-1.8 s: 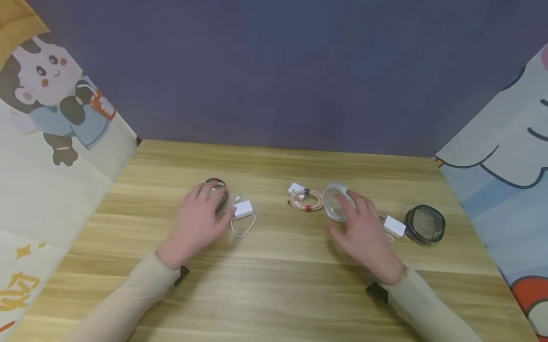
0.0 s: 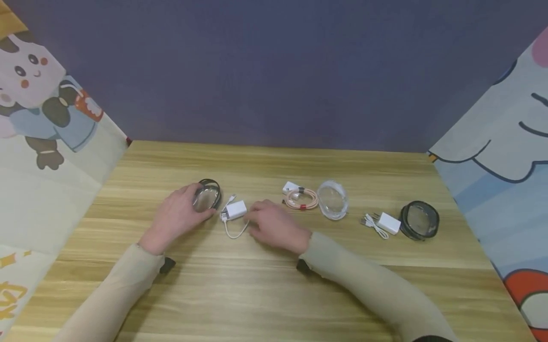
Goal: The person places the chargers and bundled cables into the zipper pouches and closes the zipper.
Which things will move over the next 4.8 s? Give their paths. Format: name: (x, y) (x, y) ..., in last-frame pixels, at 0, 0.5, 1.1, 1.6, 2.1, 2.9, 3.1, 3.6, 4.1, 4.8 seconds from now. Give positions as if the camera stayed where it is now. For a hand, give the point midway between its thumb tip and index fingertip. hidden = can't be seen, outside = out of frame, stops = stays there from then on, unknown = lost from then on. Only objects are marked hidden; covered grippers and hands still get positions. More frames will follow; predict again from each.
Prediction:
short white USB cable: (235, 225) (235, 225) (233, 222) (234, 225) (236, 233) (233, 222) (233, 213) (229, 202) (224, 201) (224, 216)
white wall charger: (235, 209) (235, 209) (237, 208) (238, 211) (239, 215) (240, 220) stops
left hand: (207, 199) (206, 197) (201, 196) (201, 195) (200, 195) (197, 193) stops
right hand: (248, 227) (248, 228) (246, 224) (247, 225) (253, 239) (244, 224) (244, 215) (239, 200) (235, 198) (237, 212)

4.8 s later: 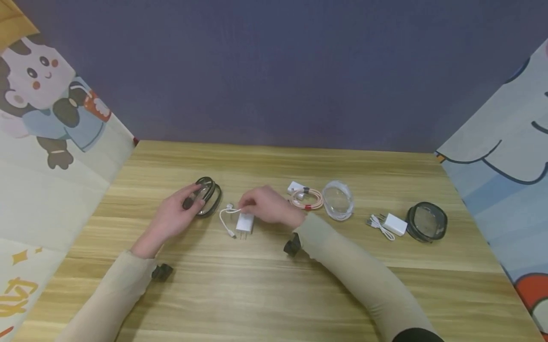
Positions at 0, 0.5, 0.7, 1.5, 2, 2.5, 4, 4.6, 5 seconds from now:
short white USB cable: (229, 216) (234, 216) (236, 214) (227, 196) (219, 193) (218, 200) (215, 211) (217, 203) (216, 205)
right hand: (241, 212) (249, 218) (250, 215) (235, 193) (229, 190) (223, 194) (221, 203) (224, 189) (220, 198)

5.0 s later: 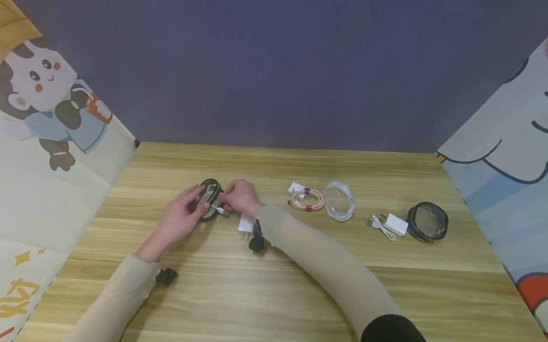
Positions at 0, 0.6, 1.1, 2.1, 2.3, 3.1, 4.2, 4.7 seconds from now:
short white USB cable: (217, 206) (217, 204) (217, 199) (208, 200) (208, 200) (210, 200) (212, 199) (214, 197)
right hand: (221, 199) (218, 211) (217, 203) (220, 207) (221, 207) (232, 198) (242, 197) (246, 196)

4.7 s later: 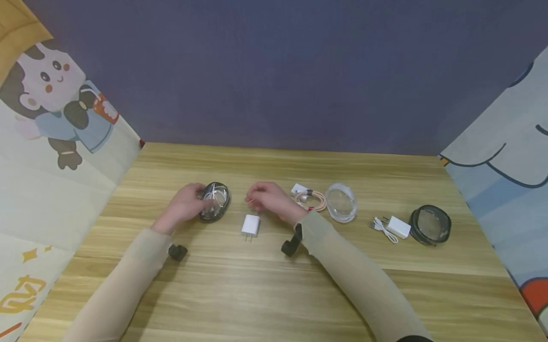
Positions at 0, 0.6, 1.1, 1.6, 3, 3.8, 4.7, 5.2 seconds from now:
white wall charger: (251, 224) (251, 224) (251, 224) (251, 224) (250, 224) (242, 206) (228, 197) (224, 198)
right hand: (249, 196) (249, 196) (250, 196) (247, 198) (247, 229) (240, 207) (231, 189) (226, 189)

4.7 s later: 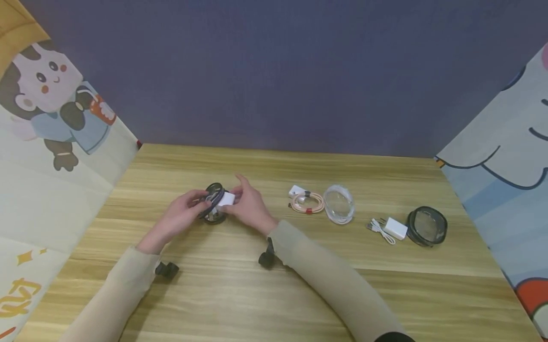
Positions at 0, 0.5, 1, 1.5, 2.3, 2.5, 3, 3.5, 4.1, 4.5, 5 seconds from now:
left hand: (209, 198) (209, 198) (209, 198) (210, 198) (218, 199) (217, 198) (214, 196) (218, 200) (217, 200) (222, 201) (225, 200)
right hand: (229, 191) (224, 190) (226, 194) (235, 192) (253, 195) (253, 196) (255, 195) stops

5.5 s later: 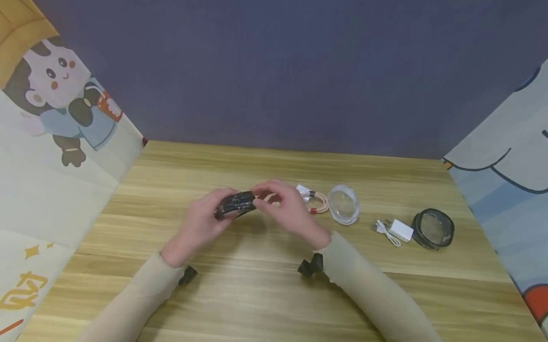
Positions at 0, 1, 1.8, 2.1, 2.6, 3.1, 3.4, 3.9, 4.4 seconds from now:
black zipper pouch with clear window: (235, 204) (239, 207) (241, 205) (241, 205) (241, 211) (243, 218) (241, 217) (236, 216) (234, 213)
short white USB cable: hidden (248, 197) (247, 195) (245, 196) (247, 202) (251, 207) (250, 205) hidden hidden
white wall charger: hidden hidden (240, 201) (240, 202) (241, 206) (242, 214) (240, 210) hidden hidden
left hand: (237, 204) (238, 206) (238, 206) (236, 207) (233, 215) (234, 222) (233, 220) (231, 217) (234, 213)
right hand: (254, 197) (252, 211) (259, 213) (266, 210) (272, 206) (269, 208) (265, 206) (266, 207) (269, 208)

